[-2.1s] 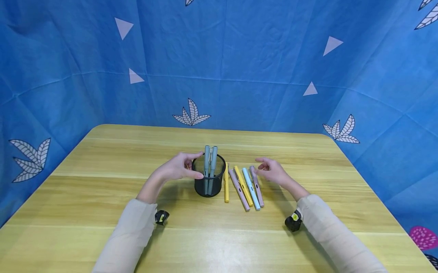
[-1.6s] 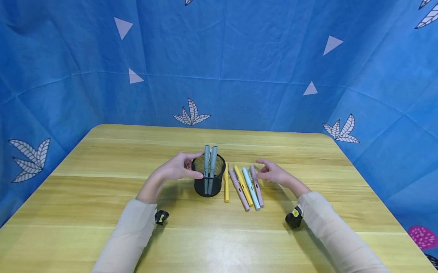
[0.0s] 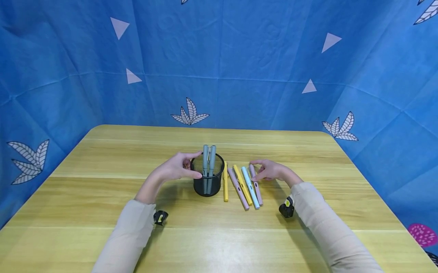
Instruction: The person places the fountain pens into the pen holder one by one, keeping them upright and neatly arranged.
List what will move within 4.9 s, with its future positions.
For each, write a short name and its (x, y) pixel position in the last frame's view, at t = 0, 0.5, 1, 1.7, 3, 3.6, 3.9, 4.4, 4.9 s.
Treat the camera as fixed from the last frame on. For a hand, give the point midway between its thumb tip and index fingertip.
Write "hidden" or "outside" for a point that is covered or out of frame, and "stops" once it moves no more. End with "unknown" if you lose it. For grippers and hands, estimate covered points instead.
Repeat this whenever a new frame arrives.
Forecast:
pale pink fountain pen: (256, 185) (257, 185) (260, 184) (260, 180) (249, 158) (239, 148) (235, 146) (229, 147) (224, 150)
right hand: (252, 170) (254, 171) (256, 171) (258, 166) (248, 146) (243, 137) (239, 135) (233, 134) (226, 138)

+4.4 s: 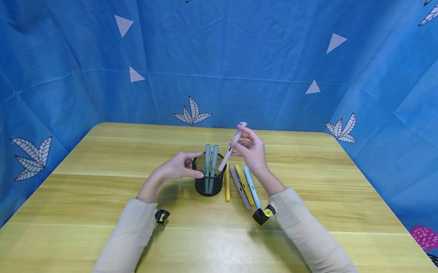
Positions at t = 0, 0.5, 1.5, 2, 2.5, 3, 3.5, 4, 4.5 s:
pale pink fountain pen: (231, 147) (227, 150) (221, 163) (219, 166) stops
right hand: (235, 134) (229, 138) (221, 149) (218, 155) (219, 156) (227, 152) (231, 153) (237, 155) (244, 157)

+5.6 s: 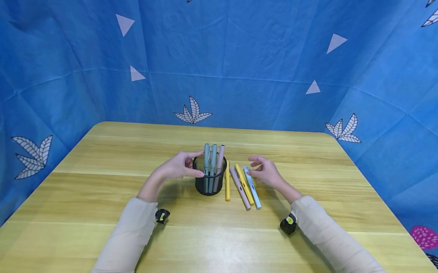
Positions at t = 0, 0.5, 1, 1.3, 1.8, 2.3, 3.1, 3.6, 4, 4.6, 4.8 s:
light blue fountain pen: (253, 187) (253, 187) (253, 187) (253, 187) (255, 186) (255, 186) (257, 185) (257, 179) (256, 175) (253, 166) (252, 163)
right hand: (249, 165) (249, 168) (248, 169) (248, 170) (248, 170) (248, 171) (251, 169) (251, 165) (251, 160) (252, 148) (253, 145)

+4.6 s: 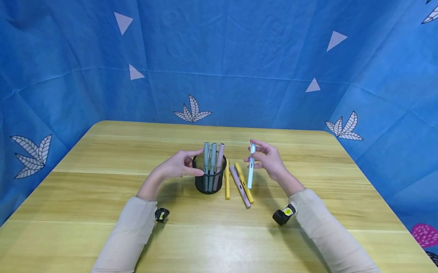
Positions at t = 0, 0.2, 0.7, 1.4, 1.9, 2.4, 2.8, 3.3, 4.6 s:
light blue fountain pen: (251, 166) (251, 162) (248, 153) (246, 146) (241, 146) (237, 146) (232, 147) (228, 151) (220, 168)
right hand: (252, 147) (253, 144) (256, 135) (256, 129) (250, 131) (244, 131) (239, 133) (232, 138) (224, 151)

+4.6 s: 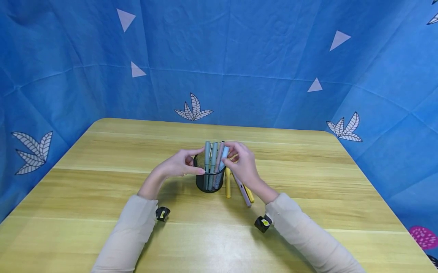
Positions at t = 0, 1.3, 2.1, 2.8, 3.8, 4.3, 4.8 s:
yellow fountain pen: (249, 192) (249, 192) (249, 192) (249, 192) (249, 192) (249, 192) (248, 183)
right hand: (225, 151) (238, 148) (243, 155) (245, 161) (244, 163) (241, 166) (240, 168)

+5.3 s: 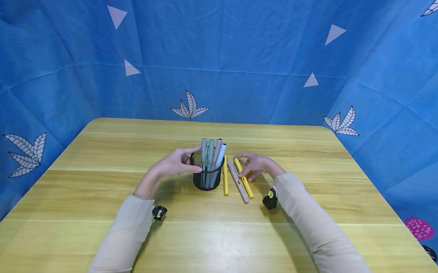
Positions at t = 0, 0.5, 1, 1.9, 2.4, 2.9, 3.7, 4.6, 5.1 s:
yellow fountain pen: (244, 178) (246, 177) (246, 175) (248, 164) (247, 158) (246, 150) (242, 141) (233, 141) (229, 144)
right hand: (238, 166) (240, 165) (241, 162) (247, 149) (245, 149) (248, 140) (246, 131) (235, 133) (231, 137)

